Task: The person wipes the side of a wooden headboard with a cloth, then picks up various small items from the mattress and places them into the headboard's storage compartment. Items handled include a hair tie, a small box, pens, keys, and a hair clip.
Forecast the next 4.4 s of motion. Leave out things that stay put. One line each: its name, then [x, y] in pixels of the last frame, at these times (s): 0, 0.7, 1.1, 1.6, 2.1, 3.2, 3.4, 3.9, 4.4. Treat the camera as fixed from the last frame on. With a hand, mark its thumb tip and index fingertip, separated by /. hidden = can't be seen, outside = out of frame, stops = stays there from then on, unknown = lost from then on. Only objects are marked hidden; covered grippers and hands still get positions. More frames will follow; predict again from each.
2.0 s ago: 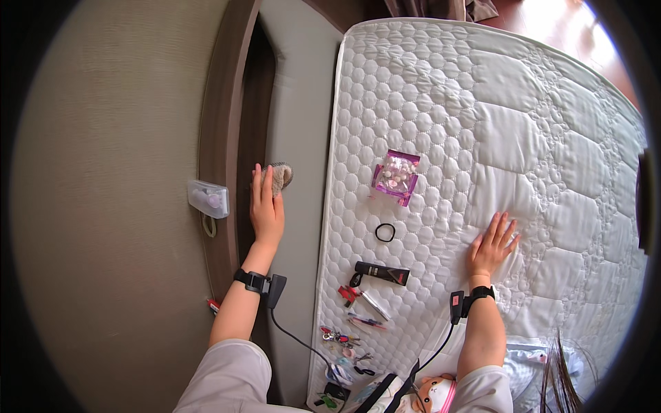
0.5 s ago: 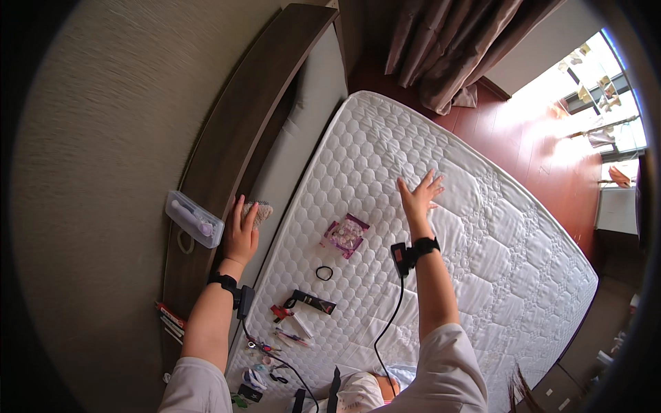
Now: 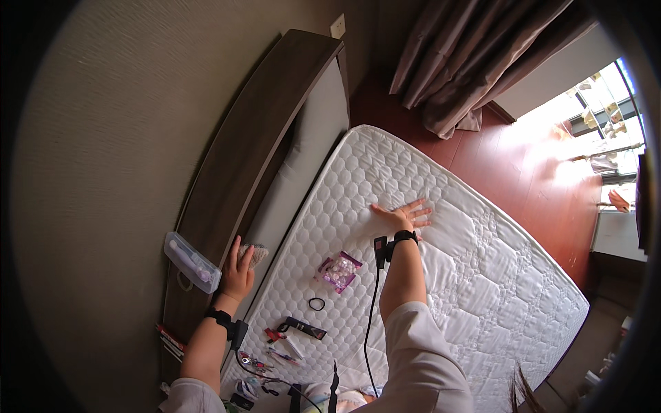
beige and grey cleaning cloth: [256, 254] [250, 272] [250, 282] [261, 301] [260, 282] [378, 275] [386, 269] [267, 250] [258, 247]
left hand: [247, 267]/[252, 247] [251, 281]/[247, 262] [255, 292]/[244, 269] [263, 309]/[253, 291] [259, 293]/[251, 271] [389, 282]/[364, 276] [394, 278]/[371, 269] [376, 310]/[382, 341] [379, 301]/[392, 338]
right hand: [372, 208]/[422, 201] [365, 219]/[419, 215] [365, 222]/[418, 219] [372, 230]/[423, 221] [371, 224]/[420, 216] [383, 225]/[381, 219] [394, 266]/[389, 260] [281, 244]/[259, 231] [252, 234]/[227, 247]

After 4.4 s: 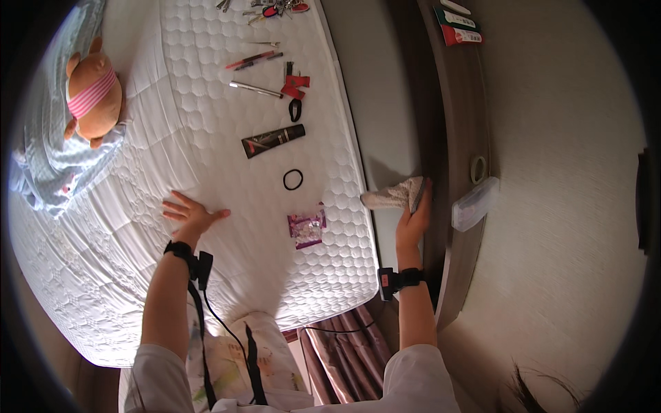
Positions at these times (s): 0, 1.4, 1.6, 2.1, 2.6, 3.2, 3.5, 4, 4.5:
beige and grey cleaning cloth: [398, 194] [394, 182] [394, 181] [377, 207] [368, 169] [377, 197] [372, 144] [388, 200] [383, 193]
left hand: [228, 210]/[171, 193] [225, 200]/[181, 194] [250, 212]/[196, 205] [255, 213]/[196, 205] [256, 213]/[196, 208] [259, 212]/[199, 202] stops
right hand: [410, 202]/[428, 181] [391, 183]/[418, 170] [390, 186]/[415, 167] [385, 207]/[381, 189] [375, 159]/[375, 146] [388, 197]/[385, 182] [380, 144]/[377, 129] [395, 203]/[393, 189] [393, 196]/[389, 181]

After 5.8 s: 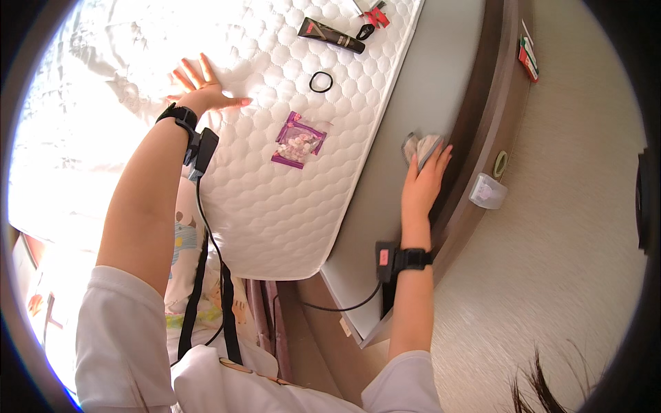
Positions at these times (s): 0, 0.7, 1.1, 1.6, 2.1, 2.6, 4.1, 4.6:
beige and grey cleaning cloth: [421, 148] [371, 150] [384, 136] [374, 199] [378, 158] [389, 144] [409, 175] [397, 217]
right hand: [415, 155]/[440, 141] [375, 156]/[379, 141] [392, 140]/[397, 125] [385, 206]/[387, 186] [386, 166]/[390, 147] [397, 154]/[403, 136] [405, 186]/[424, 164] [390, 222]/[414, 212]

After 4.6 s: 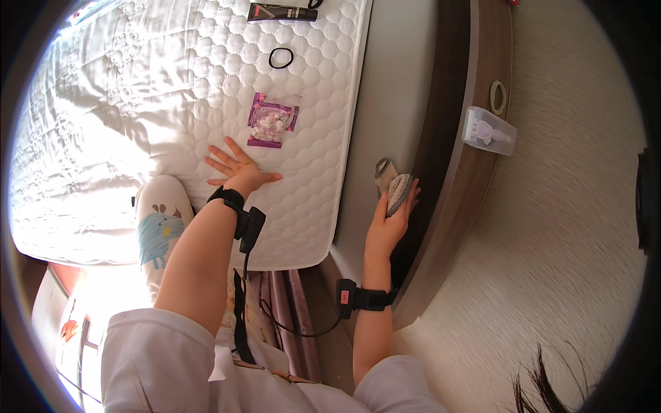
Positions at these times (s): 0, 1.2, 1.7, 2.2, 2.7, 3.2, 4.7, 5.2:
beige and grey cleaning cloth: [393, 184] [354, 153] [367, 157] [365, 161] [372, 203] [342, 170] [348, 213] [369, 225]
right hand: [386, 191]/[413, 176] [360, 161]/[366, 140] [373, 169]/[378, 145] [375, 174]/[377, 149] [375, 216]/[389, 195] [348, 182]/[351, 161] [357, 222]/[363, 200] [370, 236]/[397, 221]

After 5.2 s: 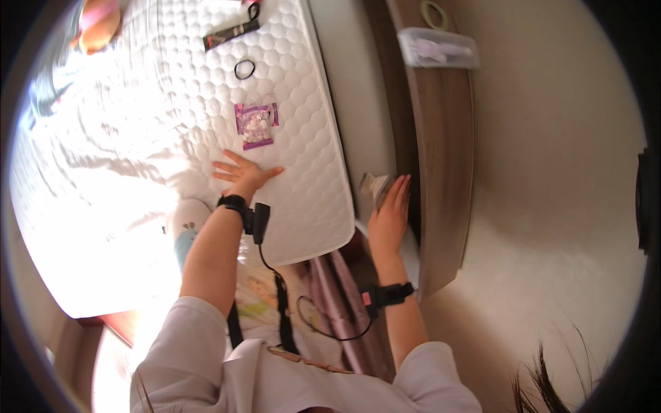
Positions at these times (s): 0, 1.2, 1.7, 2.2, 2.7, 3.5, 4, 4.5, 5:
beige and grey cleaning cloth: [377, 188] [340, 172] [337, 171] [331, 171] [364, 178] [380, 182] [389, 225] [373, 192] [339, 170]
left hand: [283, 168]/[222, 154] [337, 157]/[338, 152] [342, 153]/[332, 146] [336, 148]/[337, 145] [366, 209]/[386, 185] [358, 205]/[391, 194] [387, 258]/[413, 240] [388, 231]/[383, 192] [346, 166]/[347, 160]
right hand: [382, 199]/[403, 176] [435, 225]/[454, 211] [434, 220]/[455, 208] [433, 223]/[455, 211] [435, 223]/[457, 211] [443, 225]/[461, 210] [444, 224]/[462, 208] unknown

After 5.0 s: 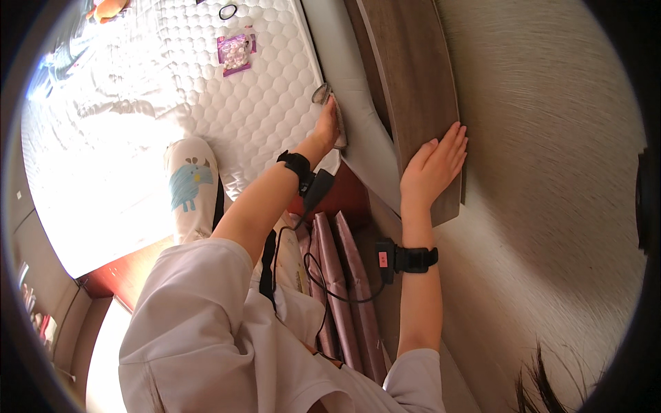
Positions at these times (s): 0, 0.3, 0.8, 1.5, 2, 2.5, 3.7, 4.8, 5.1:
beige and grey cleaning cloth: [327, 103] [328, 102] [346, 114] [334, 104] [372, 140] [383, 176] [343, 143] [361, 138] [335, 130]
left hand: [331, 95]/[338, 97] [333, 91]/[344, 96] [359, 117]/[363, 113] [338, 107]/[344, 108] [368, 162]/[384, 141] [393, 214]/[403, 184] [342, 155]/[354, 149] [367, 165]/[375, 140] [345, 139]/[349, 130]

